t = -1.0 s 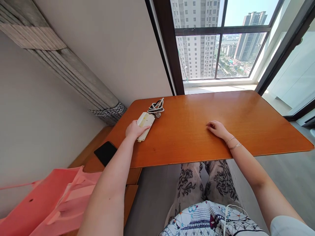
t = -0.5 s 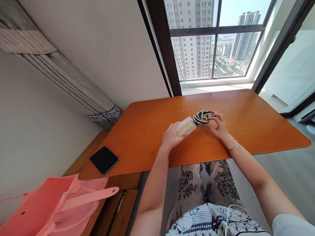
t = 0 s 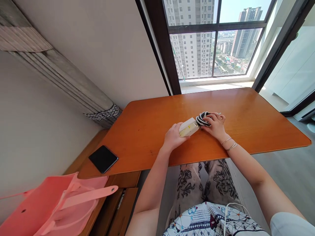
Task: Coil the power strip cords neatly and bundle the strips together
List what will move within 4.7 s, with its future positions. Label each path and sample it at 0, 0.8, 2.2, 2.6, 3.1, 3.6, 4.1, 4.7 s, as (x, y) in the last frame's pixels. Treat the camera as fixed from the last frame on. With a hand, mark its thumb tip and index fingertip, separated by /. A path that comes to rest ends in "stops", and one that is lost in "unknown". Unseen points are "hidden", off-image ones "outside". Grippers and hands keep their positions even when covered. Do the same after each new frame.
yellow power strip with black cord: (188, 130) (190, 131) (199, 152) (199, 156) (196, 157) (191, 158) (190, 158) (198, 164)
white power strip with white cord: (186, 125) (189, 125) (188, 144) (187, 146) (186, 147) (184, 148) (183, 149) (183, 155)
left hand: (188, 137)/(184, 124) (185, 136)/(185, 124) (201, 124)/(199, 116) (200, 122)/(199, 119) (198, 117)/(198, 121) (196, 117)/(195, 121) (196, 118)/(196, 119) (196, 119)/(198, 121)
right hand: (202, 125)/(203, 120) (209, 119)/(209, 118) (201, 123)/(207, 109) (201, 122)/(203, 113) (200, 118)/(200, 114) (197, 117)/(198, 110) (198, 116)/(202, 109) (201, 115)/(202, 114)

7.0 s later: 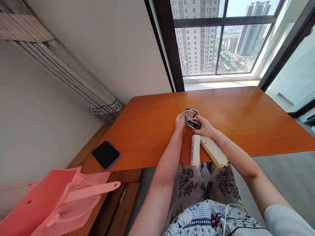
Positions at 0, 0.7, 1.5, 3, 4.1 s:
yellow power strip with black cord: (215, 152) (217, 152) (217, 152) (217, 148) (216, 146)
white power strip with white cord: (195, 150) (198, 152) (198, 151) (199, 144) (202, 146)
left hand: (186, 110)/(187, 113) (185, 110)/(188, 114) (185, 110)/(190, 114) (193, 117)/(185, 110) (190, 114)/(187, 110)
right hand: (193, 130)/(191, 122) (195, 131)/(193, 123) (194, 131)/(193, 122) (198, 125)/(198, 116) (198, 96)/(199, 108)

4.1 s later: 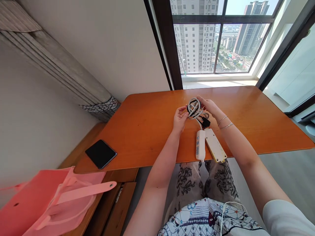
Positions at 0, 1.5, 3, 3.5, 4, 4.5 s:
white power strip with white cord: (200, 145) (200, 141) (189, 143) (187, 145) (186, 143) (185, 143)
left hand: (188, 112)/(185, 109) (190, 114)/(187, 110) (192, 114)/(188, 111) (189, 111)/(187, 112) (181, 108)/(181, 109) (179, 109)/(178, 110)
right hand: (197, 95)/(198, 107) (189, 109)/(187, 103) (197, 112)/(192, 99) (194, 98)/(196, 94) (198, 111)/(197, 110) (194, 113)/(196, 111)

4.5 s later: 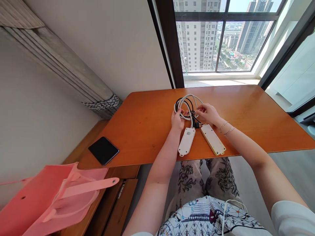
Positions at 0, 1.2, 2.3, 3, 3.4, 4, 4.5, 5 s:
yellow power strip with black cord: (213, 140) hidden hidden (226, 129) (238, 123) (238, 117) (219, 123) (209, 124)
white power strip with white cord: (187, 141) (210, 134) (208, 132) (206, 132) (204, 132) (202, 131) (202, 135) (202, 135)
left hand: (181, 107)/(179, 109) (172, 109)/(172, 108) (191, 112)/(191, 116) (163, 110)/(167, 113) unknown
right hand: (195, 112)/(197, 110) (199, 126)/(199, 116) (198, 117)/(201, 113) (208, 111)/(207, 111) (227, 103)/(227, 103) (259, 85)/(258, 92) (238, 89)/(234, 96) (224, 94)/(221, 93)

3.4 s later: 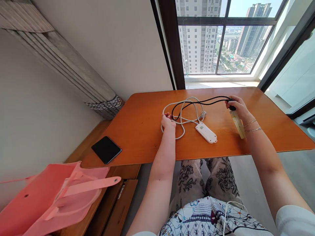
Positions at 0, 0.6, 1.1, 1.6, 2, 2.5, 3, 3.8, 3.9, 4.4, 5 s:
yellow power strip with black cord: (238, 124) (238, 118) (220, 123) (209, 124) (149, 109) (148, 115) (191, 132) (189, 120) (185, 117) (183, 130) (186, 138)
right hand: (227, 104)/(228, 104) (258, 87)/(257, 93) (238, 90)/(235, 97) (224, 95)/(222, 95) (274, 107)/(277, 102) (264, 110)/(264, 108) (217, 124)/(217, 100) (196, 119)/(195, 119) (199, 117)/(198, 119) (200, 122)/(195, 120) (200, 109)/(200, 106)

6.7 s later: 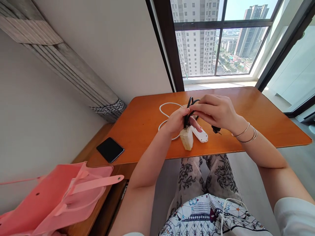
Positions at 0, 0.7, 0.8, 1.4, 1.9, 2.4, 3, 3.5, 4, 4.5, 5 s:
yellow power strip with black cord: (187, 138) (186, 142) (187, 142) (190, 133) (192, 138) (195, 141) (194, 142) (195, 146) (193, 146) (191, 146) (189, 147)
left hand: (191, 108)/(190, 114) (187, 101)/(184, 112) (187, 100)/(185, 112) (185, 106)/(187, 115) (201, 120)/(200, 125) (182, 100)/(184, 116) (194, 111)/(184, 113) (200, 127)/(196, 114) (193, 129)/(197, 118) (190, 128)/(193, 119) (187, 129)/(188, 123)
right hand: (194, 113)/(188, 109) (200, 103)/(201, 111) (200, 101)/(201, 110) (194, 113)/(197, 121) unknown

